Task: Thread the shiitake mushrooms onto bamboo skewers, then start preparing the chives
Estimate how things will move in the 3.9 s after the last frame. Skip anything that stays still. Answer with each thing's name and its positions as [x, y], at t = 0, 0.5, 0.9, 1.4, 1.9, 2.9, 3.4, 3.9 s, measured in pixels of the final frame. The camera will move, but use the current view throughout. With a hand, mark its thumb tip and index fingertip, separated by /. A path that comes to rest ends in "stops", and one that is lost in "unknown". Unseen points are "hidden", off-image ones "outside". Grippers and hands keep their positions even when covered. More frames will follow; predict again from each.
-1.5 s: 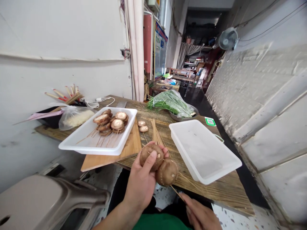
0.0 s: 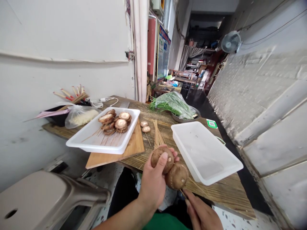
skewer of two large shiitake mushrooms: [170, 168] [165, 162] [171, 166] [174, 157] [172, 164] [167, 190] [159, 185] [139, 157]
left hand: [165, 153]/[166, 148] [161, 147]/[163, 146] [168, 150]/[170, 150] [165, 142]/[171, 141] [173, 159]/[177, 147] [177, 194]/[178, 192] [171, 188]/[171, 185] [145, 153]/[148, 147]
right hand: [189, 206]/[183, 191] [191, 207]/[183, 193] [187, 204]/[180, 193] [188, 179]/[181, 175] [185, 184]/[181, 190] unknown

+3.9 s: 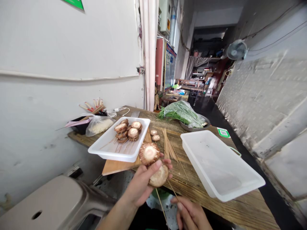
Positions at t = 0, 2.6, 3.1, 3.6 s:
skewer of two large shiitake mushrooms: [154, 165] [134, 128] [134, 128] hidden
right hand: [177, 205]/[169, 209] [121, 141]/[124, 140] [166, 225]/[160, 190] [249, 193]/[245, 190]

